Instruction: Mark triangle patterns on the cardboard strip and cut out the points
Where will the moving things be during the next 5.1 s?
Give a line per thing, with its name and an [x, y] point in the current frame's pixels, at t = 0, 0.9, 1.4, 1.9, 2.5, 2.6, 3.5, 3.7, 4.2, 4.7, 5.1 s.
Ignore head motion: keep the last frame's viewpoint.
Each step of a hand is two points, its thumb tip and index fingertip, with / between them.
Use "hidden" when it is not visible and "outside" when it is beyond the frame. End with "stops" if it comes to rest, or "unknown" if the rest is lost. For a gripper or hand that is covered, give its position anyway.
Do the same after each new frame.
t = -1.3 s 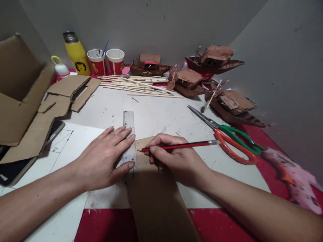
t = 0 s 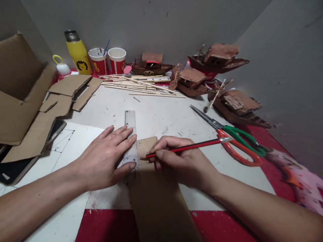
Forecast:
clear plastic ruler: [131, 143] [137, 142] [137, 121] [126, 123] [168, 114] [173, 129] hidden hidden [168, 189] [141, 183] [137, 174]
red and black pencil: [184, 148] [191, 150] [217, 135] [203, 146] [242, 148] [271, 188] hidden hidden outside [226, 217] [174, 191]
marked cardboard strip: [159, 197] [159, 197] [159, 197] [159, 197] [157, 195] [157, 199] [157, 206] [161, 211] [170, 203] [169, 190] [166, 185]
left hand: [133, 163]/[137, 137] [111, 137]/[116, 141] [102, 108]/[102, 109] [92, 99]/[91, 109] [122, 153]/[126, 142] [119, 153]/[125, 142] [119, 149]/[125, 147] [119, 151]/[124, 149] [112, 126]/[115, 126] [148, 240]/[149, 183] [140, 231]/[144, 179]
right hand: [152, 153]/[155, 158] [158, 144]/[152, 129] [180, 122]/[175, 126] [159, 141]/[154, 136] [191, 135]/[184, 137] [204, 162]/[193, 162] unknown

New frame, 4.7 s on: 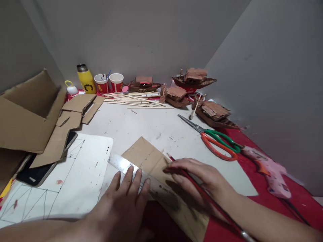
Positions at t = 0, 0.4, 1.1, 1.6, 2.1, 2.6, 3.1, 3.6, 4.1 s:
clear plastic ruler: [143, 179] [139, 175] [139, 171] [137, 171] [136, 170] stops
red and black pencil: [204, 194] [169, 181] [167, 181] [167, 182] [169, 181] [170, 182] [169, 176] [170, 179] [169, 177]
left hand: [152, 229]/[150, 182] [145, 223]/[146, 179] [144, 220]/[148, 175] [146, 224]/[142, 175] [143, 217]/[142, 173] [147, 216]/[143, 172] [147, 217]/[142, 171] [146, 216]/[142, 171] [146, 220]/[141, 172]
right hand: [172, 176]/[165, 171] [158, 185]/[152, 157] [161, 185]/[150, 159] [161, 183]/[152, 159] [162, 183]/[153, 161] [164, 177]/[154, 168] [163, 179]/[153, 170] [163, 181]/[153, 170] [164, 179]/[153, 171]

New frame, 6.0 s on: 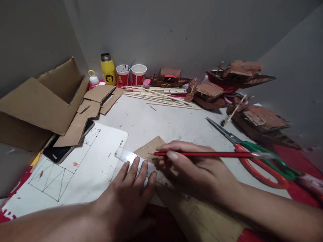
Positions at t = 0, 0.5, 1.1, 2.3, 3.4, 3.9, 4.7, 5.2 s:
clear plastic ruler: [145, 169] [148, 170] [144, 171] [144, 169] [145, 171] [145, 171] [144, 178] [150, 184]
red and black pencil: [207, 155] [177, 129] [177, 129] [164, 144] [169, 138] [170, 138] [190, 124] [168, 146]
left hand: [156, 218]/[155, 174] [149, 214]/[155, 173] [146, 213]/[157, 174] [147, 218]/[156, 173] [146, 211]/[155, 173] [144, 209]/[155, 173] [155, 214]/[154, 181] [147, 188]/[147, 174]
right hand: [166, 152]/[158, 155] [157, 130]/[157, 134] [156, 131]/[157, 135] [146, 149]/[143, 156] [159, 155]/[170, 159] [164, 157]/[175, 160] [165, 129]/[158, 131] [152, 140]/[145, 136]

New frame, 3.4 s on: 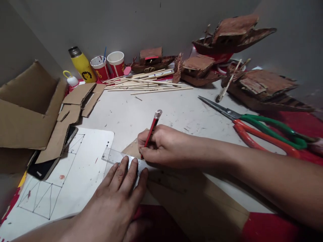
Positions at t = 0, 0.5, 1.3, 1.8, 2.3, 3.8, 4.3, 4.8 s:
clear plastic ruler: [140, 169] [140, 169] [139, 177] [145, 183] [127, 144] [83, 169] stops
red and black pencil: [151, 132] [153, 133] [171, 112] [154, 141] [154, 119] [139, 127] hidden hidden
marked cardboard strip: [179, 186] [179, 186] [179, 186] [179, 186] [172, 170] [3, 147] [16, 153] [32, 159]
left hand: [143, 213]/[145, 172] [141, 211]/[145, 173] [148, 218]/[145, 181] [137, 191]/[136, 175] [121, 166]/[112, 170] [66, 128]/[77, 119] unknown
right hand: [143, 153]/[153, 157] [150, 154]/[158, 158] [145, 123]/[139, 127] [136, 138]/[129, 135] [140, 124]/[141, 129] [127, 115]/[129, 105] unknown

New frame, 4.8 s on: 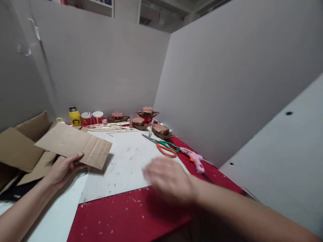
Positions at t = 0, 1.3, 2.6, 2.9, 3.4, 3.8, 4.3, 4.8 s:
marked cardboard strip: [75, 145] [91, 152] [80, 132] [91, 136] [96, 149] [100, 149] [68, 133] [76, 98]
scissors with orange and green handles: [159, 143] [129, 140] [135, 138] [132, 143] [134, 146] [137, 148] [134, 142] [133, 159]
left hand: [86, 156]/[74, 162] [93, 161]/[95, 156] [83, 153]/[81, 152] [95, 162]/[93, 161] [102, 174]/[103, 176] [105, 176]/[104, 178] [91, 153]/[92, 158] [107, 123]/[105, 130]
right hand: [150, 167]/[145, 162] [120, 152]/[127, 153] [127, 142]/[129, 146] [121, 153]/[126, 151] [120, 159]/[127, 155] [124, 161]/[127, 158] [127, 148]/[130, 154] [131, 167]/[129, 167]

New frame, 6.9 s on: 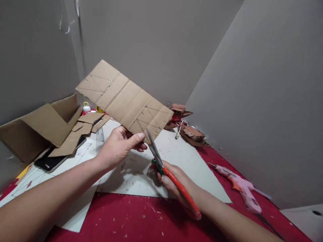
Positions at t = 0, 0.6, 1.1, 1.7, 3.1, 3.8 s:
left hand: [148, 133]/[144, 138] [152, 135]/[146, 140] [155, 137]/[148, 143] [155, 137]/[147, 143] [148, 131]/[145, 142] [149, 129]/[144, 142]
right hand: [157, 176]/[159, 178] [168, 181]/[155, 181] [162, 180]/[160, 182] [158, 176]/[163, 183] [157, 177]/[165, 186] [160, 177]/[168, 190]

